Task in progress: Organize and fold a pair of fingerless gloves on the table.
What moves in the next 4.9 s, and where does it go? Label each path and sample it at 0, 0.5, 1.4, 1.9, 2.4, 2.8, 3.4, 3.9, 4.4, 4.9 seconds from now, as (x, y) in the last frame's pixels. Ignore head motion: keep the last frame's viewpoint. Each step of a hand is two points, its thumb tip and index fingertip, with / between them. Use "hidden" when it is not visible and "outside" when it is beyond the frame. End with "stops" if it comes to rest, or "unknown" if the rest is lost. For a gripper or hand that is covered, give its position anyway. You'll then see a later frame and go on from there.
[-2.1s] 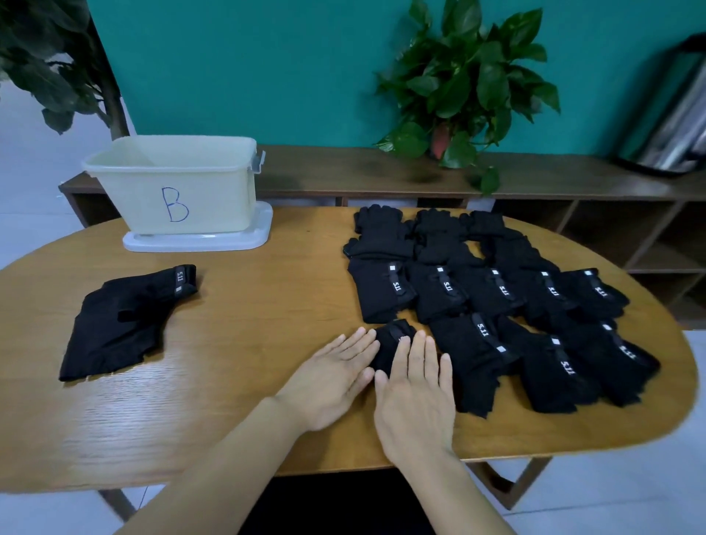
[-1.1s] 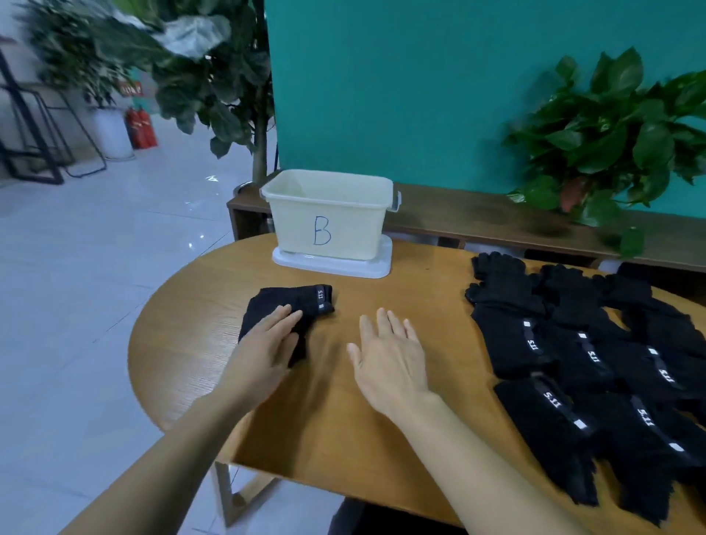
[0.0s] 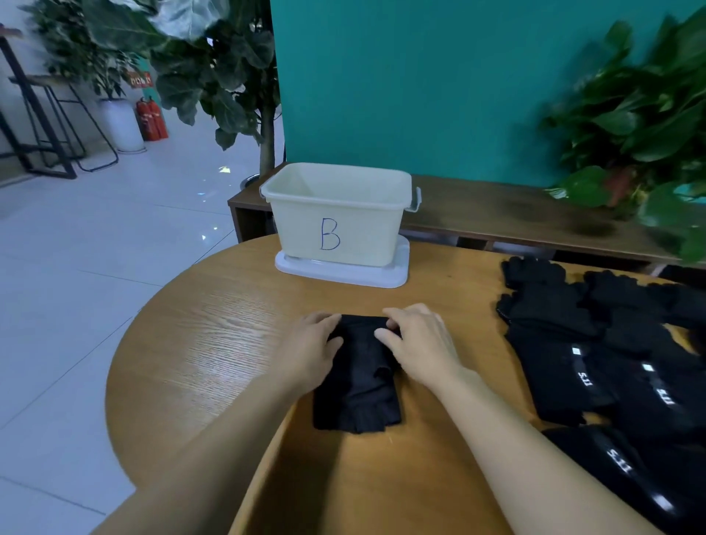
black fingerless glove: (357, 373) (359, 377) (453, 394) (360, 304) (316, 249) (349, 275) (471, 422) (470, 481) (460, 471) (461, 475)
black fingerless glove: (364, 377) (365, 382) (436, 382) (410, 332) (387, 351) stops
left hand: (340, 331)/(339, 306) (341, 334)/(340, 328) (438, 323)/(448, 340) (355, 254)/(368, 272) (299, 196)/(316, 206) (330, 223)/(345, 235) (445, 423)/(471, 424) (424, 500)/(459, 467) (452, 481)/(452, 425) (386, 378)/(385, 377)
right hand: (377, 324)/(382, 311) (370, 332)/(377, 324) (450, 314)/(455, 321) (432, 263)/(419, 228) (351, 184)/(359, 211) (371, 234)/(379, 235) (500, 433)/(511, 430) (508, 518)/(491, 470) (473, 483)/(456, 436) (432, 382)/(430, 384)

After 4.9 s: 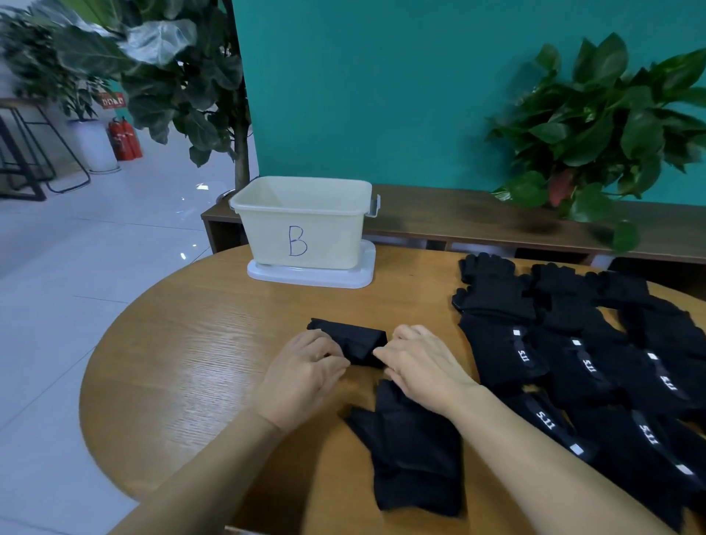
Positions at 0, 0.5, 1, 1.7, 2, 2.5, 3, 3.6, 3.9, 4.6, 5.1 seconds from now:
black fingerless glove: (414, 447) (414, 447) (414, 447) (414, 447) (414, 447) (414, 447) (414, 447) (414, 447) (414, 447) (408, 470) (411, 418)
black fingerless glove: (351, 341) (357, 338) (367, 319) (394, 337) (410, 328) (414, 382) (405, 427) (404, 427) (400, 430) (406, 432) (410, 399)
left hand: (345, 365)/(346, 365) (344, 367)/(348, 345) (354, 292)/(361, 283) (383, 306)/(392, 294) (394, 312)/(407, 304) (396, 384)/(411, 378) (362, 478)/(394, 469) (413, 441)/(404, 382) (379, 456)/(376, 386) (384, 499)/(388, 447) (384, 418)/(385, 400)
right hand: (389, 368)/(387, 370) (374, 358)/(372, 362) (399, 282)/(388, 287) (421, 309)/(409, 299) (441, 311)/(431, 307) (438, 386)/(428, 373) (452, 510)/(431, 480) (405, 437)/(408, 385) (418, 438)/(427, 388) (433, 526)/(417, 449) (439, 418)/(467, 450)

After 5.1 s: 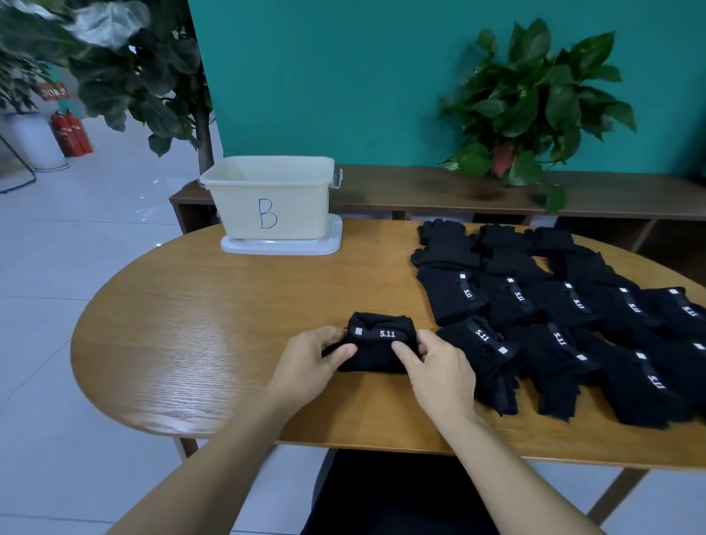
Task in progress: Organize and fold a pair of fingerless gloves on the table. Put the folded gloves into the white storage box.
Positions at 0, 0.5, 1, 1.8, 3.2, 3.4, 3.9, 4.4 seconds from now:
black fingerless glove: (377, 353) (376, 348) (360, 349) (416, 369) (417, 358) stops
black fingerless glove: (377, 341) (376, 336) (360, 341) (417, 360) (419, 354) stops
left hand: (352, 346)/(353, 334) (355, 332)/(344, 313) (387, 365)/(353, 332) (419, 373)/(412, 335) (299, 248)/(269, 211) (257, 224)/(231, 186) (240, 195)/(212, 153) (242, 184)/(232, 164)
right hand: (397, 340)/(420, 361) (394, 329)/(415, 312) (381, 336)/(368, 312) (431, 387)/(443, 374) (330, 248)/(359, 210) (310, 215)/(338, 192) (287, 192)/(318, 162) (284, 190)/(320, 175)

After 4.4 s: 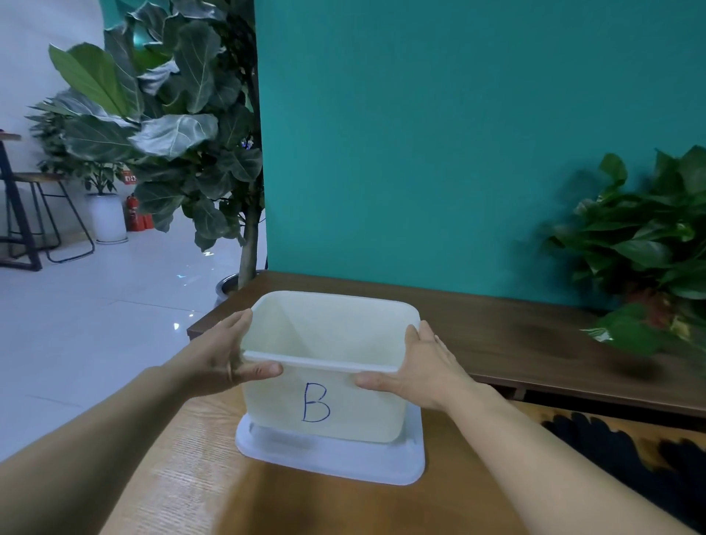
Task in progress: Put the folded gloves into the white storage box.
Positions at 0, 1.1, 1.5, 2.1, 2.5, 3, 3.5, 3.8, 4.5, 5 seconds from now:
white storage box marked B: (328, 366) outside outside outside outside outside outside outside outside outside
left hand: (285, 366)/(275, 314) outside/(230, 496) outside outside outside outside outside outside outside unknown
right hand: (352, 379)/(402, 339) outside/(506, 525) outside outside outside outside outside outside unknown

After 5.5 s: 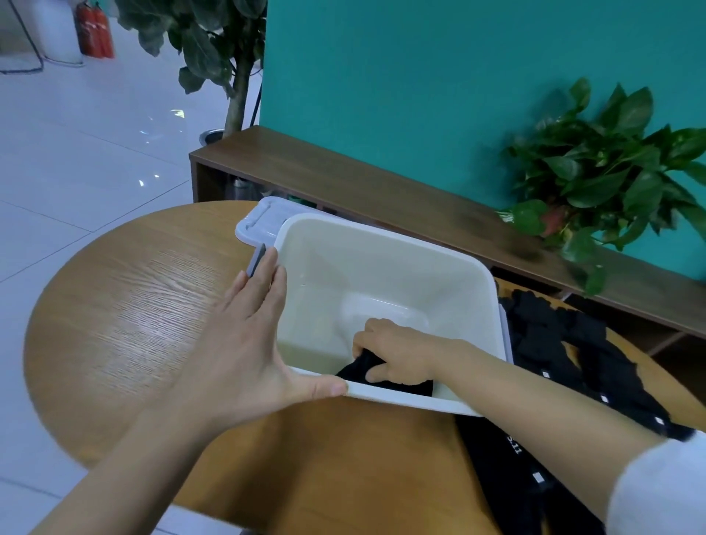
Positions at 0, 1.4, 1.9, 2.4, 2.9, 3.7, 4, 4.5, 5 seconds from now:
black fingerless glove: (381, 377) (420, 377) stops
black fingerless glove: (381, 373) (420, 371) stops
white storage box marked B: (384, 318) (391, 334) (393, 333) (393, 335) (396, 324) (401, 325) (406, 339) (410, 342) (410, 344)
folded pair of black gloves: hidden (405, 477) (408, 483) (447, 518) (420, 311) (387, 320) (396, 317) stops
folded pair of black gloves: (592, 506) (592, 506) (592, 506) (592, 506) (592, 506) (592, 506) (592, 506) (570, 495) (445, 521)
left hand: (348, 383)/(285, 256) (361, 363)/(298, 244) (360, 362)/(300, 246) (367, 365)/(296, 248) (360, 368)/(291, 244) (366, 374)/(302, 240) (381, 379)/(312, 253) (383, 376)/(315, 260) (384, 384)/(314, 260)
right hand: (367, 372)/(357, 355) (434, 503)/(401, 483) (408, 493)/(375, 451) (423, 505)/(407, 500) (407, 296)/(385, 286) (401, 309)/(379, 273) (527, 394)/(532, 349) (534, 492)/(549, 455) (457, 528)/(417, 510)

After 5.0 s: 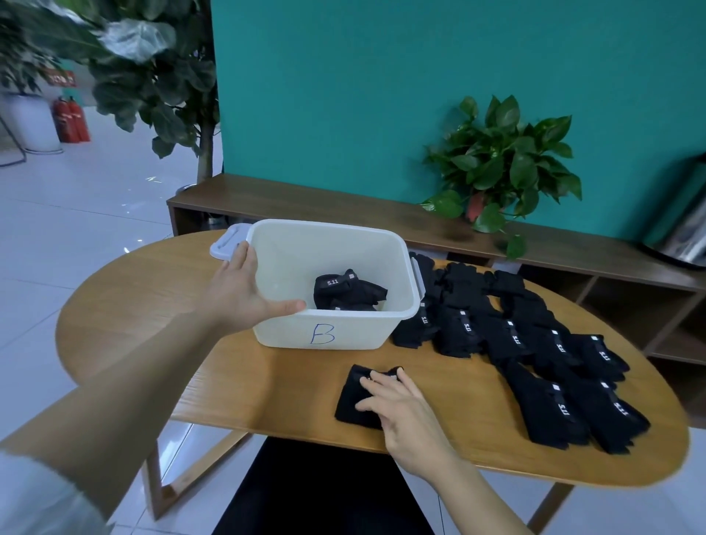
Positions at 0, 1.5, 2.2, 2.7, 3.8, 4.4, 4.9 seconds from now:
white storage box marked B: (329, 285) (321, 276) (323, 266) (324, 270) (320, 270) (333, 274) (351, 281)
folded pair of black gloves: (367, 397) (367, 268) (336, 296) (336, 302) (343, 278) stops
folded pair of black gloves: (415, 327) hidden hidden hidden (399, 322) (392, 369) (391, 379)
left hand: (305, 304)/(257, 243) (298, 302)/(250, 238) (298, 301)/(249, 235) (299, 303)/(246, 236) (309, 283)/(244, 232) (322, 295)/(262, 243) (335, 303)/(274, 248)
right hand: (382, 407)/(353, 401) (350, 271)/(333, 260) (339, 309)/(312, 281) (361, 320)/(329, 303) (396, 324)/(395, 305) (403, 379)/(368, 359) (392, 376)/(385, 338)

